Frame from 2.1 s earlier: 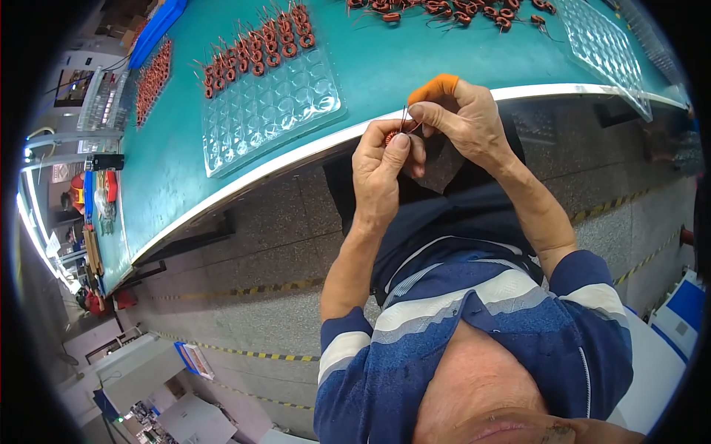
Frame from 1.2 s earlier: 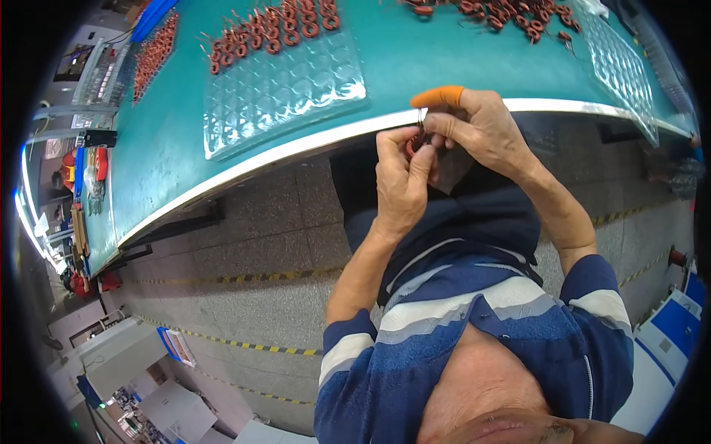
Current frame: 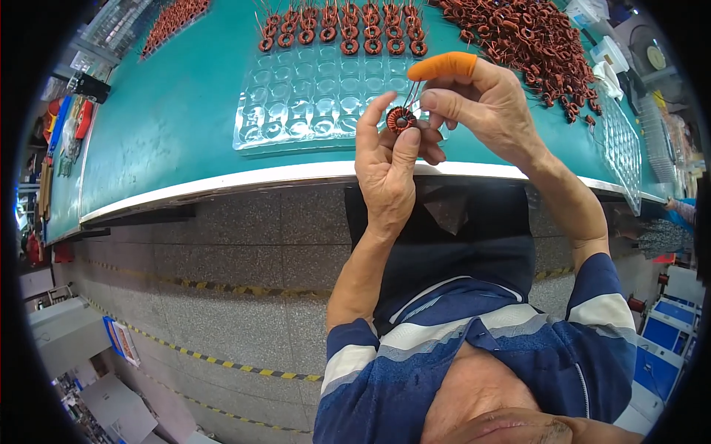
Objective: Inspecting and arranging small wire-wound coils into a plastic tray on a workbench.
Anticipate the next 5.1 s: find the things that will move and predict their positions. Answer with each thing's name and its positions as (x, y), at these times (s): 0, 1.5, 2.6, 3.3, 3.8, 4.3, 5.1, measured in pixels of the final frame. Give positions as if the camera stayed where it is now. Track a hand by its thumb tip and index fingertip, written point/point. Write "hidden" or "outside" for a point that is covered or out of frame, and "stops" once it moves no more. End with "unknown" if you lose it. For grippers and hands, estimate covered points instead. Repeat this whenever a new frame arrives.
copper wire-wound ring coil: (401, 120) (328, 47) stops
copper wire-wound ring coil: hidden hidden (520, 116) (531, 165) (519, 160) (533, 165) (520, 192)
left hand: (413, 129)/(393, 96) (394, 136)/(392, 120) (516, 111)/(506, 92) (518, 147)/(521, 145) (511, 151)/(511, 137) (522, 165)/(521, 142) (517, 191)/(516, 177)
right hand: (429, 97)/(416, 77) (460, 7)/outside (527, 94)/(511, 83) (537, 161)/(539, 154) (534, 139)/(523, 124) (552, 157)/(533, 163) (527, 180)/(520, 175)

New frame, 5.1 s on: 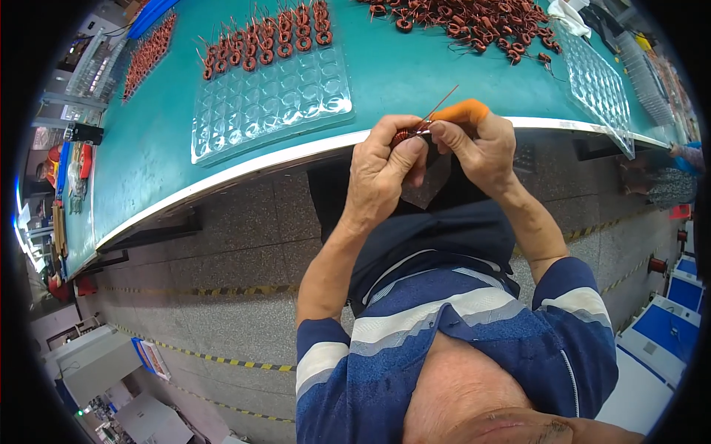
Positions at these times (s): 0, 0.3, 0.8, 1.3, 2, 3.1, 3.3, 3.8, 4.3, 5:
copper wire-wound ring coil: (403, 139) (411, 147) (407, 136) (412, 143) (396, 129) (223, 80) (229, 67) stops
copper wire-wound ring coil: hidden hidden hidden hidden hidden (457, 31) (455, 30) (441, 45) (402, 101) (393, 100)
left hand: (421, 141)/(425, 128) (424, 145)/(425, 136) (418, 133)/(415, 127) (417, 156)/(416, 133) (399, 127)/(408, 113) (217, 74)/(217, 73) (225, 60)/(223, 59) (318, 56)/(307, 37) (411, 100)/(409, 88) (387, 87)/(409, 91)
right hand: (431, 127)/(431, 125) (445, 117)/(434, 113) (437, 122)/(434, 121) (427, 123)/(425, 135) (412, 119)/(410, 100) (460, 38)/(466, 30) (467, 30)/(471, 25) (459, 31)/(446, 37) (426, 68)/(416, 60) (447, 67)/(436, 68)

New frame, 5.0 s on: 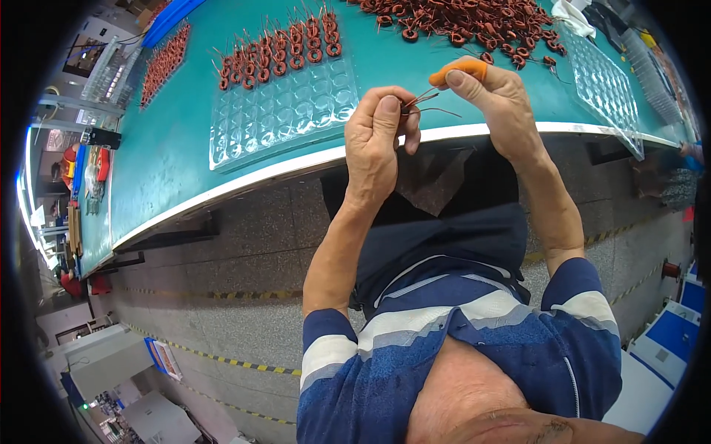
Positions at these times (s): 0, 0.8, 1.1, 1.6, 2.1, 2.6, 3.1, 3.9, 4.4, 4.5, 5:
copper wire-wound ring coil: (398, 110) (388, 121) (385, 122) (391, 130) (396, 147) (393, 141) (404, 154) (388, 143) (388, 142) (393, 139) (339, 143)
left hand: (391, 97)/(414, 100) (398, 119)/(404, 108) (404, 125)/(404, 101) (405, 137)/(401, 116) (414, 150)/(419, 134) (409, 138)/(412, 127) (413, 169)/(412, 141) (405, 150)/(391, 133) (362, 139)/(368, 125) (365, 137)/(375, 127) (333, 139)/(331, 127)
right hand: (448, 76)/(438, 77) (444, 83)/(428, 89) (438, 113)/(427, 104) (442, 90)/(428, 96) (444, 114)/(442, 118) (445, 125)/(443, 121) (422, 129)/(420, 139) (409, 122)/(407, 128) (391, 142)/(393, 125) (392, 138)/(393, 116) (438, 95)/(433, 88)

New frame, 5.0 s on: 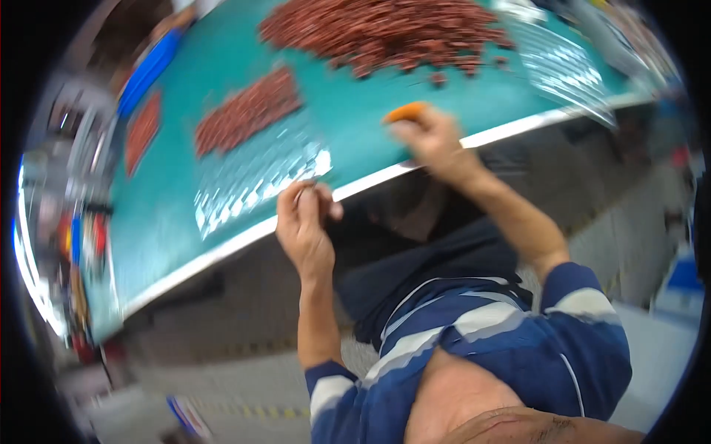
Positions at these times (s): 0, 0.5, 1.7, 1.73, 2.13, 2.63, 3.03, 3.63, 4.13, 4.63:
copper wire-wound ring coil: (311, 198) (199, 160) hidden hidden (211, 155) stops
copper wire-wound ring coil: hidden hidden (360, 35) (359, 34) (344, 93) (341, 111) (335, 125) (320, 119) (322, 139) (328, 150)
left hand: (307, 192)/(304, 181) (194, 156)/(193, 154) (206, 134)/(203, 129) (215, 129)/(212, 122) (330, 86)/(352, 79) (336, 93)/(351, 99) (325, 107)/(344, 112) (336, 120)/(331, 102) (338, 139)/(331, 121) (349, 147)/(350, 135)
right hand: (396, 128)/(390, 122) (411, 110)/(408, 102) (353, 30)/(351, 26) (355, 27)/(352, 23) (349, 67)/(340, 62) (358, 99)/(361, 93) (352, 92)/(349, 96) (369, 112)/(355, 110) (365, 103)/(354, 121) (362, 115)/(355, 123)

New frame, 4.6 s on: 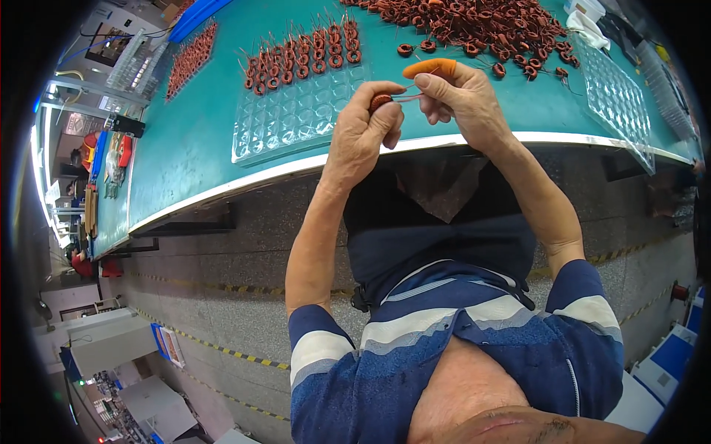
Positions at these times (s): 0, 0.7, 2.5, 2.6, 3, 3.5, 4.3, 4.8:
copper wire-wound ring coil: (381, 103) (395, 114) (382, 130) (380, 130) (241, 120) (247, 95) stops
copper wire-wound ring coil: (428, 47) (428, 47) (428, 47) (428, 47) (424, 45) (420, 43) (395, 82) (414, 79)
left hand: (402, 105)/(405, 96) (402, 110)/(398, 102) (394, 122)/(398, 115) (392, 122)/(393, 113) (254, 106)/(252, 106) (244, 90)/(242, 89) (413, 85)/(405, 71) (429, 86)/(428, 69)
right hand: (421, 79)/(412, 86) (412, 97)/(410, 109) (398, 108)/(401, 100) (396, 109)/(399, 102) (425, 57)/(418, 37) (425, 41)/(430, 37) (422, 55)/(419, 56) (442, 99)/(455, 94)

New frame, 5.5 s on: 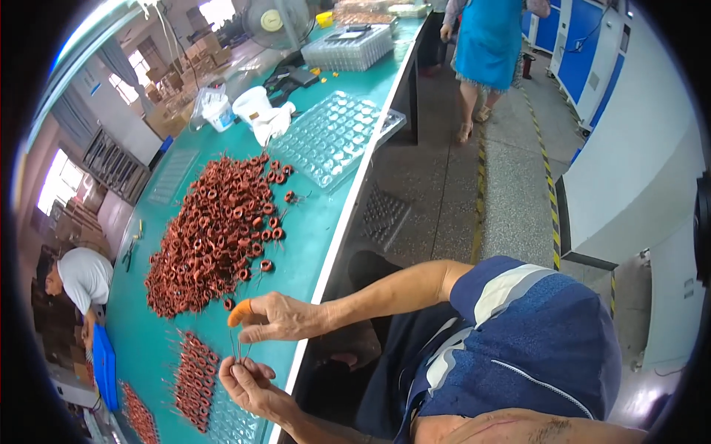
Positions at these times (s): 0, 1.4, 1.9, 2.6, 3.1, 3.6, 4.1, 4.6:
copper wire-wound ring coil: (240, 370) (259, 379) (268, 380) (255, 398) (258, 389) (256, 396) (260, 395) (270, 395)
left hand: (233, 367)/(230, 357) (261, 373)/(256, 365) (281, 378)/(269, 367) (265, 389)/(256, 376) (269, 372)/(253, 367) (266, 380)/(254, 368) (274, 378)/(258, 370) (277, 381)/(269, 362)
right hand: (244, 341)/(242, 327) (256, 334)/(259, 331) (267, 359)/(279, 363) (255, 371)/(266, 373) (274, 371)/(262, 363) (280, 373)/(268, 368) (259, 368)/(255, 357) (282, 371)/(253, 349)

